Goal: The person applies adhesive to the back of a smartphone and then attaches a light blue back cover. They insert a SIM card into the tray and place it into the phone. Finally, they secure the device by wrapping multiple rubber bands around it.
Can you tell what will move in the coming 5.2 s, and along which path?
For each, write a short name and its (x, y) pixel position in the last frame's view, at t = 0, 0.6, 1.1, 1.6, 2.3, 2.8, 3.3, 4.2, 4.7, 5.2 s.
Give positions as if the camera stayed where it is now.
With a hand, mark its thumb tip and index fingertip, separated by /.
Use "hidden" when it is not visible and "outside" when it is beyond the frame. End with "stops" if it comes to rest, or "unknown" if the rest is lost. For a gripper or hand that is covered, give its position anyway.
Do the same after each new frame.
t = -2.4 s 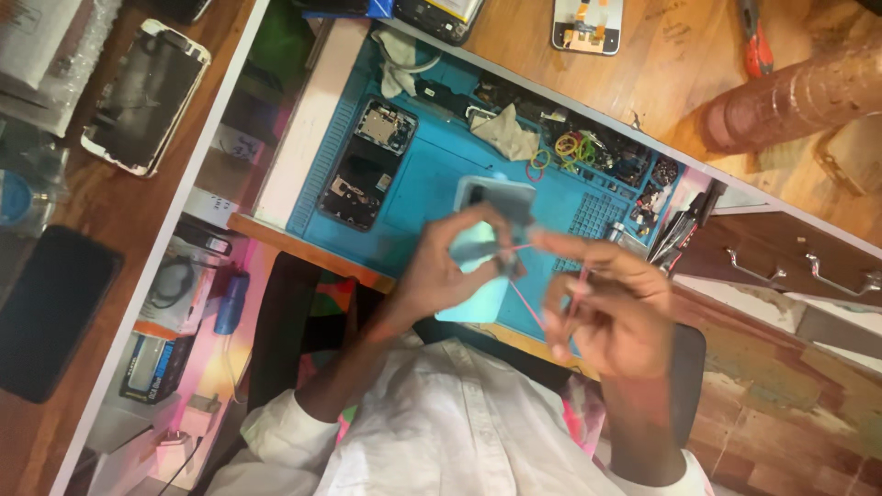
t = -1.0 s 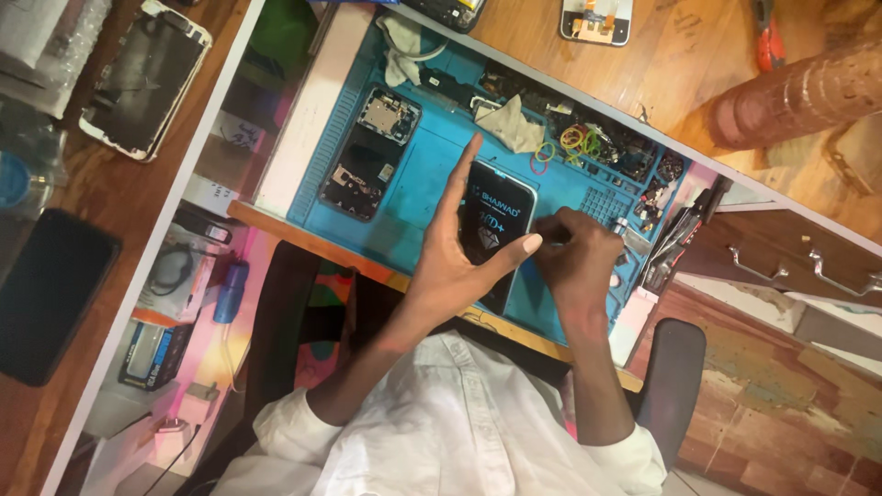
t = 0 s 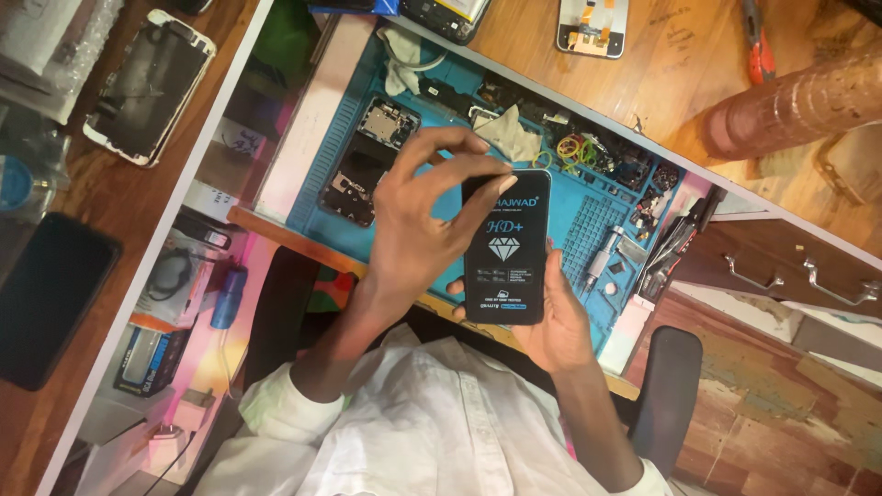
light blue smartphone: (507, 248) (524, 234) (526, 226) (575, 207) (599, 221) (584, 221) (575, 221) (555, 235) (549, 250) (516, 245)
printed clear screen film: (506, 248) (521, 256) (521, 315) (458, 292) (439, 196) (444, 185) (443, 187) (451, 192) (454, 202) (457, 214)
left hand: (504, 181)/(498, 161) (494, 281)/(514, 256) (507, 379)/(525, 376) (447, 300)/(432, 296) (470, 243)/(460, 236) (438, 168)/(421, 157) (439, 166)/(422, 155) (487, 248)/(440, 170) (450, 197)/(451, 149) (466, 225)/(429, 153)
right hand: (566, 250)/(498, 230) (600, 245)/(525, 217) (604, 226)/(524, 192) (640, 218)/(572, 175) (662, 240)/(603, 190) (645, 237)/(588, 193) (636, 235)/(579, 192) (617, 245)/(557, 205) (593, 251)/(543, 221) (531, 249)/(555, 207)

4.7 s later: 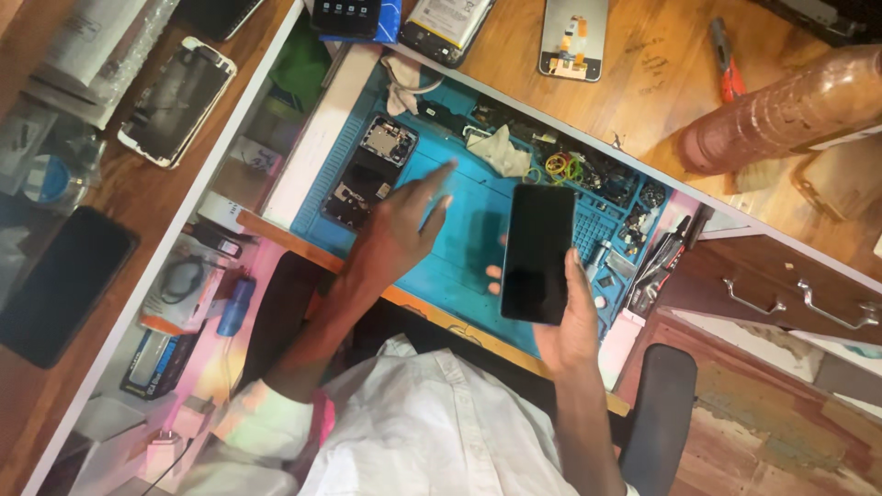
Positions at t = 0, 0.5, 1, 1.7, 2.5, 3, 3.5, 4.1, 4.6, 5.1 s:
light blue smartphone: (537, 254) (507, 249) (510, 233) (507, 235) (545, 246) (528, 244) (463, 235) (453, 230) (438, 226) (436, 227)
printed clear screen film: (449, 209) (449, 216) (472, 240) (468, 250) (532, 245) (647, 261) hidden hidden hidden hidden
left hand: (446, 204)/(446, 161) (458, 226)/(426, 162) (464, 231)/(463, 232) (460, 242)/(455, 234) (440, 214)/(438, 183) (467, 206)/(536, 195) (413, 198)/(473, 185) (431, 208)/(458, 183) (420, 210)/(412, 164) (424, 212)/(406, 162)
right hand: (577, 253)/(532, 228) (520, 252)/(543, 215) (490, 251)/(489, 247) (489, 262)/(488, 257) (556, 254)/(552, 251) (660, 289)/(668, 263) (665, 302)/(683, 289) (597, 270)/(603, 250) (528, 206)/(531, 180) (527, 239)/(539, 215)

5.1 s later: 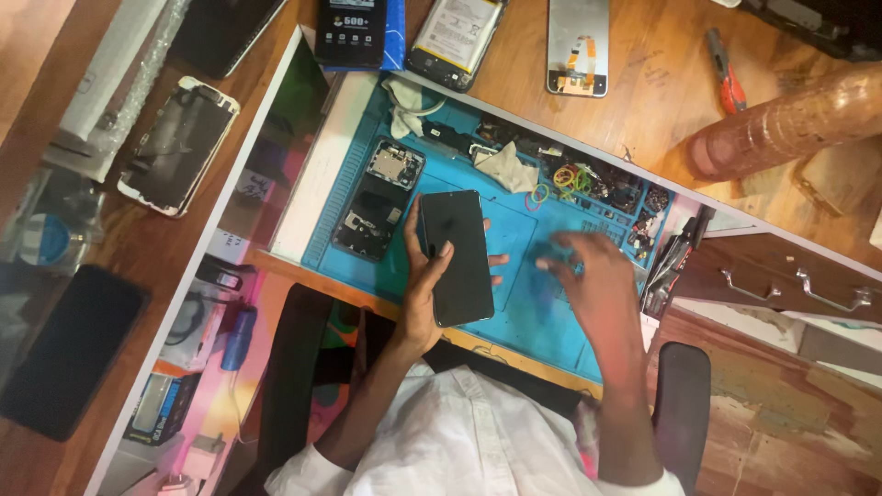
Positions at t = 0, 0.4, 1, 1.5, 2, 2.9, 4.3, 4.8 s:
light blue smartphone: (456, 258) (466, 264) (457, 243) (496, 279) (508, 317) (511, 327) (483, 291) (496, 295)
pink rubber band: (546, 269) (547, 270) (511, 286) (551, 335) (552, 296) (555, 319) (505, 283) (513, 274)
left hand: (446, 245)/(421, 193) (479, 265)/(448, 203) (499, 278)/(486, 281) (527, 315)/(470, 222) (467, 291)/(504, 249) (471, 295)/(502, 304) (436, 243)/(493, 246) (448, 286)/(464, 293)
right hand: (543, 262)/(554, 237) (548, 271)/(548, 264) (549, 291)/(522, 302) (565, 367)/(536, 296) (531, 338)/(527, 223) (540, 375)/(534, 327) (527, 343)/(534, 289) (478, 366)/(503, 278)

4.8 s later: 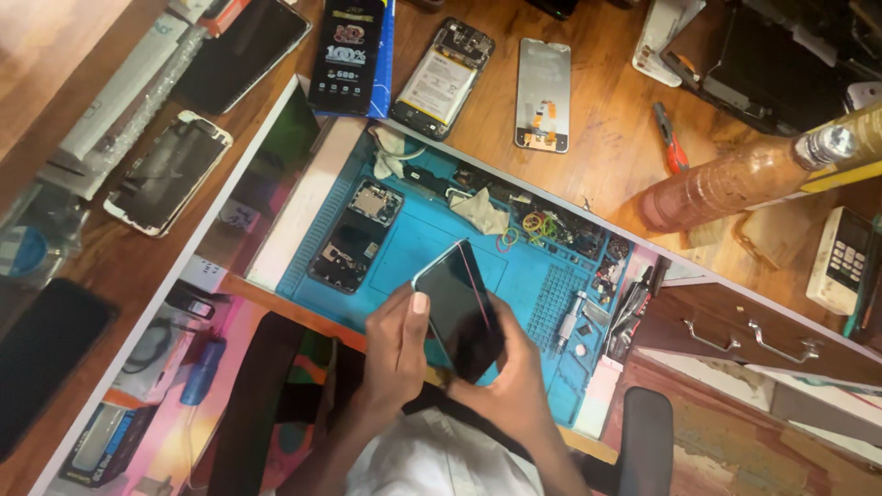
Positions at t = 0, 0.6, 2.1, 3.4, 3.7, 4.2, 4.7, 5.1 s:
light blue smartphone: (459, 310) (445, 393) (428, 321) (426, 281) (463, 305) (484, 344) (464, 308) (460, 304)
pink rubber band: (477, 293) (434, 373) (409, 317) hidden (445, 290) (475, 326) (441, 310) (442, 305)
yellow rubber band: (510, 236) (510, 236) (510, 238) (507, 305) (527, 325) (521, 322) (482, 320) (482, 302)
left hand: (413, 298)/(430, 309) (473, 318)/(508, 368) (421, 277)/(446, 260) (447, 281)/(444, 260) (487, 300)/(437, 221) (458, 333)/(486, 342) (419, 263)/(486, 265) (418, 247)/(482, 250)
right hand: (442, 380)/(466, 295) (497, 417)/(453, 352) (518, 246)/(522, 236) (600, 351)/(582, 329) (502, 371)/(507, 261) (498, 373)/(487, 274) (471, 414)/(448, 392) (507, 367)/(485, 319)

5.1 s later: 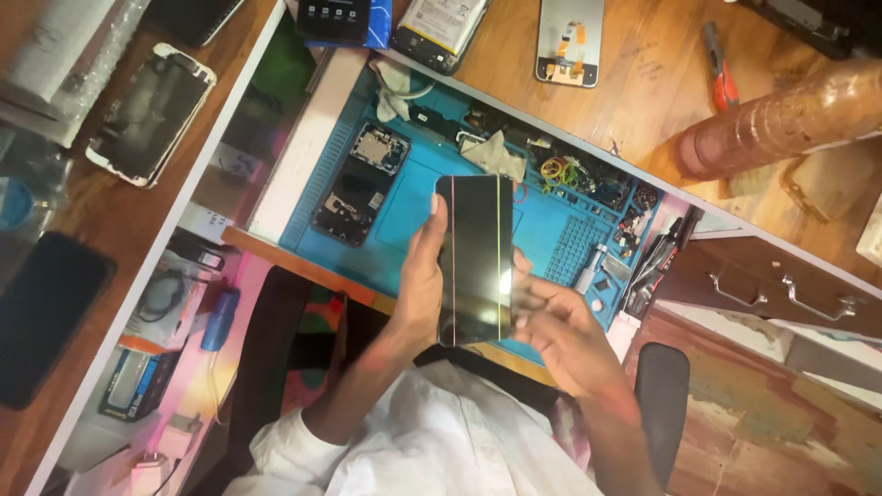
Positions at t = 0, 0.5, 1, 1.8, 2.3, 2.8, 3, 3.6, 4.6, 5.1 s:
light blue smartphone: (474, 259) (444, 262) (454, 261) (470, 266) (478, 324) (492, 324) (520, 305) (447, 347) (453, 328) (436, 263)
pink rubber band: (453, 259) (419, 265) (434, 261) (449, 259) (494, 302) (469, 292) (492, 289) (493, 318) (475, 300) (416, 258)
yellow rubber band: (499, 259) (465, 261) (475, 261) (491, 267) (486, 344) (515, 306) (544, 308) (430, 379) (443, 353) (457, 265)
pink rubber band: (520, 192) (520, 192) (515, 203) (517, 302) (496, 323) (509, 261) (564, 247) (498, 331) (501, 307) (445, 207)
left hand: (428, 194)/(502, 198) (404, 204)/(427, 242) (448, 222)/(455, 195) (489, 279)/(491, 241) (497, 352)/(521, 225) (508, 307)/(478, 200) (542, 293)/(486, 204) (475, 374)/(524, 276) (475, 347)/(524, 240) (456, 243)/(421, 169)
right hand: (521, 323)/(501, 272) (556, 229)/(555, 210) (532, 210)/(524, 197) (607, 331)/(596, 328) (515, 371)/(482, 292) (701, 302)/(662, 239) (700, 262)/(690, 177) (494, 339)/(481, 310) (527, 304)/(510, 285) (563, 206)/(569, 187)

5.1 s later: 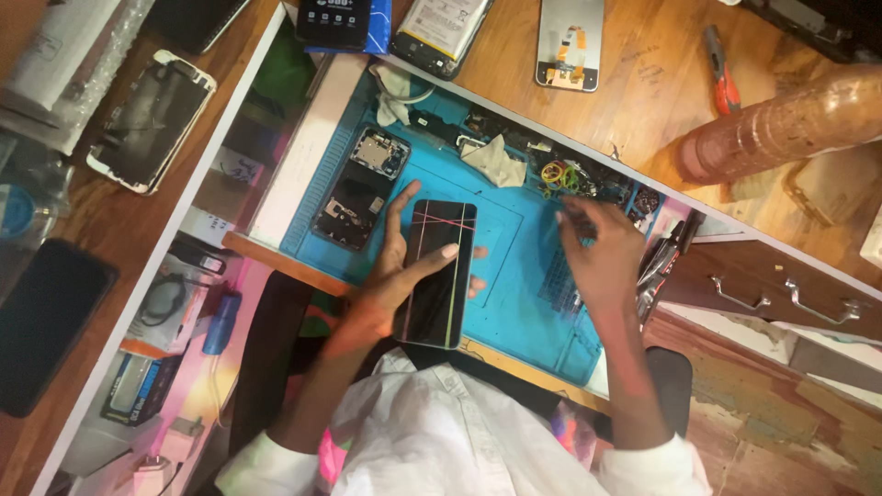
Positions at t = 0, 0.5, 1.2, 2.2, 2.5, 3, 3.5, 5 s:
light blue smartphone: (436, 274) (439, 276) (461, 250) (454, 256) (448, 254) (456, 262) (394, 233) (483, 306)
pink rubber band: (416, 269) (422, 276) (446, 239) (440, 252) (433, 251) (441, 255) (366, 202) (496, 331)
yellow rubber band: (456, 276) (459, 275) (482, 249) (474, 255) (467, 254) (474, 259) (403, 195) (470, 286)
pink rubber band: (444, 220) (439, 226) (460, 201) (454, 208) (447, 208) (456, 216) (377, 188) hidden
green rubber band: hidden (552, 175) (505, 243) (500, 250) (499, 249) (497, 260) (501, 288) (504, 311)
left hand: (455, 254)/(421, 181) (452, 255)/(417, 194) (501, 246)/(498, 235) (488, 256)/(491, 252) (482, 251)/(483, 245) (491, 264)/(490, 256) (430, 239)/(427, 229) (476, 362)/(494, 254)
right hand: (561, 217)/(567, 198) (560, 186)/(567, 165) (515, 246)/(515, 238) (501, 259)/(504, 224) (511, 258)/(510, 248) (510, 265)/(509, 244) (604, 379)/(566, 333) (531, 389)/(501, 353)

